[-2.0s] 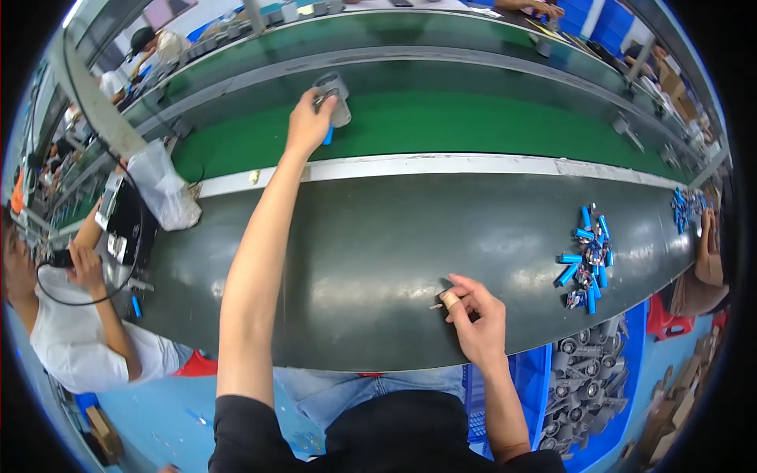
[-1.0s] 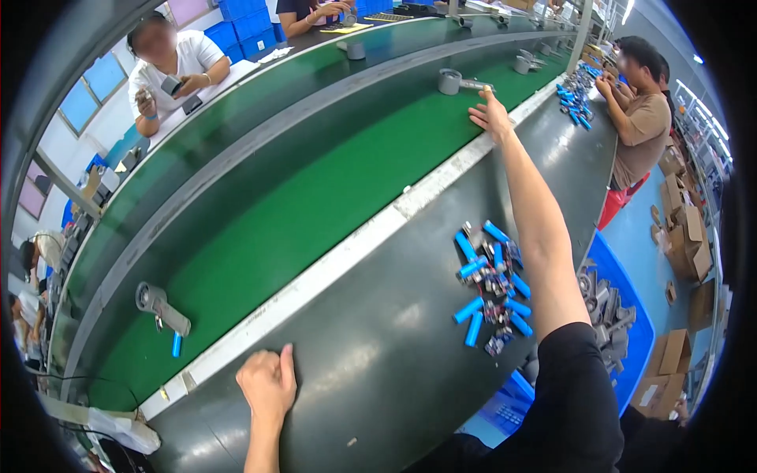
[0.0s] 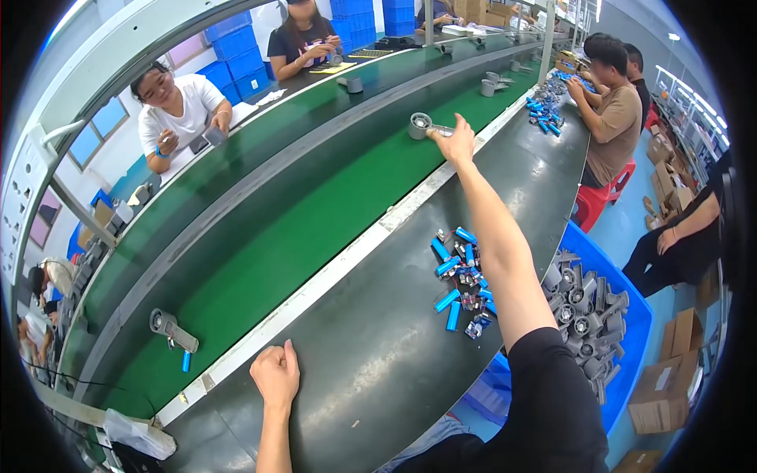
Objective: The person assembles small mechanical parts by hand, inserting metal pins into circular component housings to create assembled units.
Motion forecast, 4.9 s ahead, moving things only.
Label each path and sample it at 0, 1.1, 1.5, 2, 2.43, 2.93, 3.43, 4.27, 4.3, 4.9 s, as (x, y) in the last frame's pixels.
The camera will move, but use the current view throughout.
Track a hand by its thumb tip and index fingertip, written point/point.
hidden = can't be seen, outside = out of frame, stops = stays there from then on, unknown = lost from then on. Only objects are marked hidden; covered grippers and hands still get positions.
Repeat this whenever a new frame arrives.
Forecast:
grey fan housing: (429, 127) (337, 373) (314, 397) (317, 396) (320, 401) (315, 418) (306, 409) (306, 409) (306, 409) (299, 409)
circuit board with blue battery: hidden hidden hidden (460, 235) (453, 233) (410, 344) (319, 440) (344, 394) stops
left hand: (287, 344)/(284, 366) (317, 362)/(297, 339) (310, 385)/(281, 360) (313, 392)/(281, 365) (315, 394)/(285, 366) (312, 403)/(289, 384) (319, 443)/(319, 426) (332, 410)/(326, 406) stops
right hand: (429, 132)/(457, 115) (350, 393)/(370, 364) (411, 332)/(429, 299) (420, 308)/(428, 287) (450, 235)/(451, 219) (410, 341)/(412, 306) (343, 437)/(326, 412) (347, 402)/(339, 384) stops

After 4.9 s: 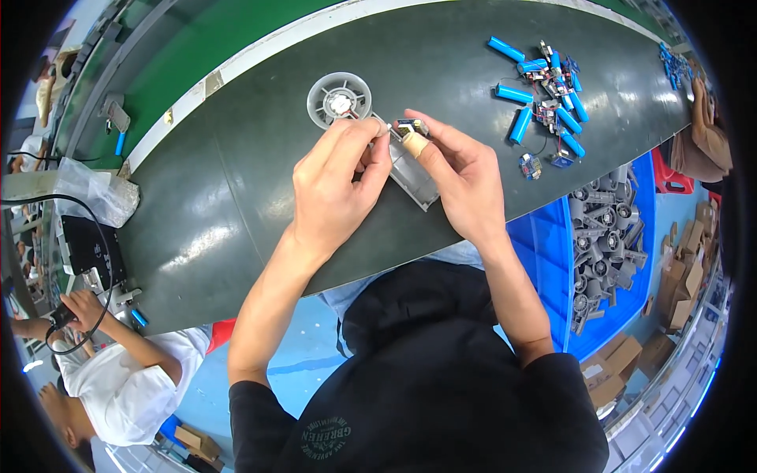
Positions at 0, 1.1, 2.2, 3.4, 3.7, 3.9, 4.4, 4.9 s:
circuit board with blue battery: (408, 128) (421, 111) (400, 125) (401, 133) stops
right hand: (415, 144)/(408, 115) (416, 145)/(404, 129) (411, 140)/(403, 113) (405, 148)/(401, 115) (405, 148)/(402, 114) (405, 148)/(400, 114) (406, 145)/(403, 111) (399, 150)/(397, 117)

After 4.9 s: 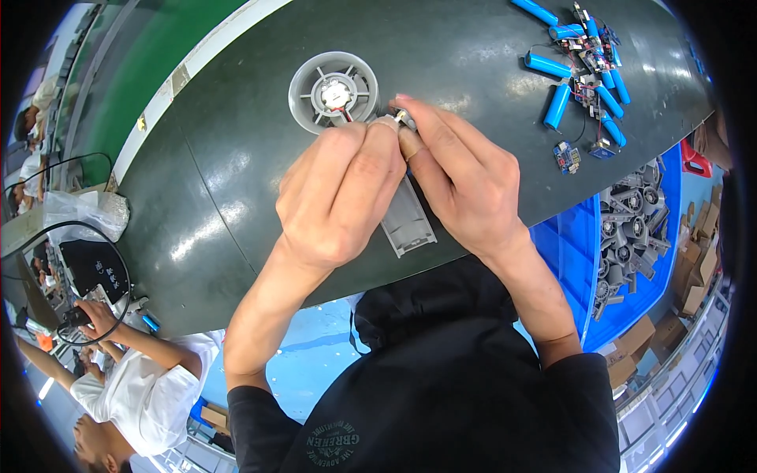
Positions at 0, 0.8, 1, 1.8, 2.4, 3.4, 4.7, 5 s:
grey fan housing: (342, 108) (348, 108) (349, 107) (350, 102) (349, 98) (358, 221) outside (167, 4)
circuit board with blue battery: (402, 118) (402, 121) (403, 122) (403, 125) (400, 125) (459, 172) outside outside
left hand: (382, 135)/(385, 126) (384, 138)/(386, 129) (382, 139)/(387, 129) (380, 141)/(387, 124) (371, 135)/(390, 115) (382, 166)/(278, 63) outside outside
right hand: (406, 137)/(400, 98) (405, 138)/(401, 101) (405, 141)/(402, 104) (403, 140)/(402, 105) (400, 143)/(400, 106) (437, 182)/(434, 125) outside unknown

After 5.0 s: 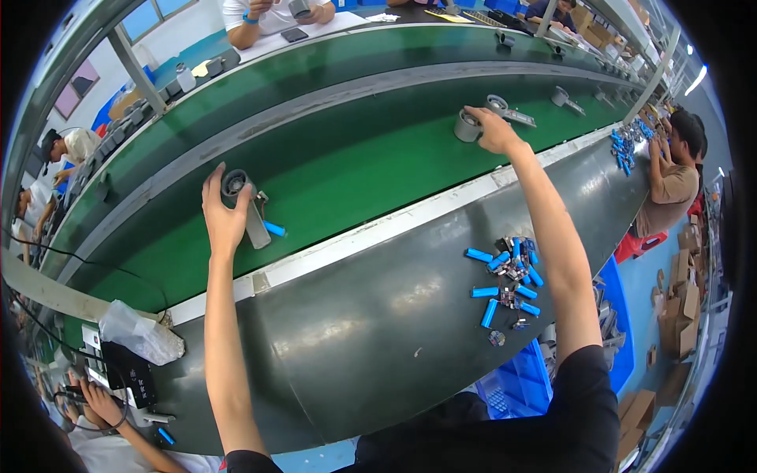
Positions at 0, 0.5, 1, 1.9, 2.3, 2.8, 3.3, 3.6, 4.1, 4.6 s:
grey fan housing: (246, 206) (216, 283) stops
grey fan housing: (472, 125) (444, 194) (426, 354) (420, 331) (411, 324) (402, 323) (406, 320) (405, 319) stops
circuit board with blue battery: (269, 219) (246, 307) stops
circuit board with blue battery: hidden hidden hidden (524, 269) (558, 267) (429, 331) (436, 334) (433, 335) stops
left hand: (249, 188)/(229, 163) (371, 205)/(364, 189) (494, 227)/(478, 226) (427, 351)/(440, 340) (417, 350)/(426, 339) (416, 345)/(418, 339) (421, 351)/(426, 345) stops
right hand: (478, 129)/(469, 101) (427, 208)/(449, 187) (436, 334)/(453, 303) (525, 276)/(526, 254) (550, 278)/(552, 254) (429, 340)/(428, 319) (433, 342)/(437, 323) stops

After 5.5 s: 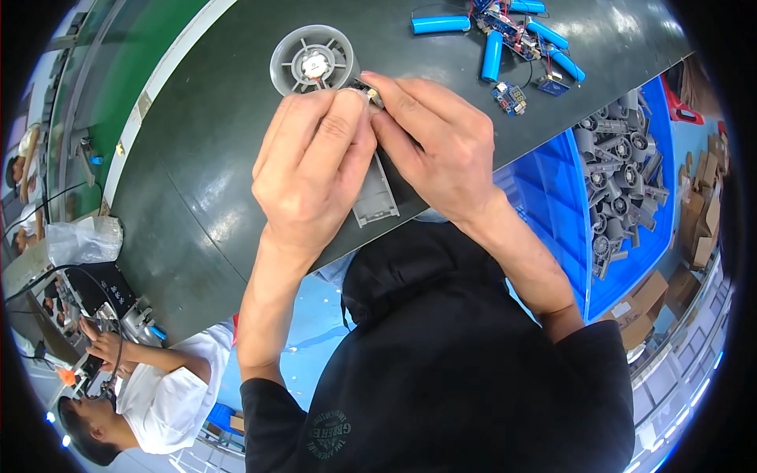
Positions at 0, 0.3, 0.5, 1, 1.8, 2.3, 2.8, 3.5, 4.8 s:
grey fan housing: (319, 77) (318, 73) (317, 77) (309, 74) (20, 296) (51, 89) (130, 40) (30, 160) (30, 160)
grey fan housing: hidden hidden hidden hidden hidden hidden outside outside (226, 98)
circuit board with blue battery: (369, 93) (368, 93) (366, 97) (363, 101) hidden hidden (135, 26) hidden hidden
right hand: (378, 112)/(367, 77) (376, 112)/(365, 78) (375, 115)/(362, 79) (371, 114)/(366, 77) (278, 119)/(222, 62) (148, 31)/(148, 10) outside outside (315, 150)/(279, 109)

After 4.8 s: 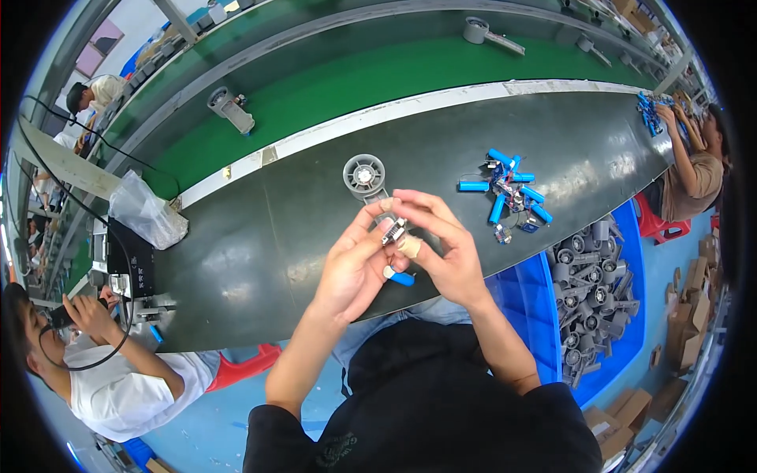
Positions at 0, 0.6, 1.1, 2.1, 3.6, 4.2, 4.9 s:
circuit board with blue battery: (396, 240) (443, 210) (411, 205) (401, 209) stops
left hand: (381, 219)/(395, 201) (392, 219)/(397, 205) (391, 204)/(390, 196) (389, 212)/(390, 200) stops
right hand: (408, 236)/(399, 209) (455, 189)/(438, 182) (411, 209)/(405, 189) (396, 215)/(398, 194) stops

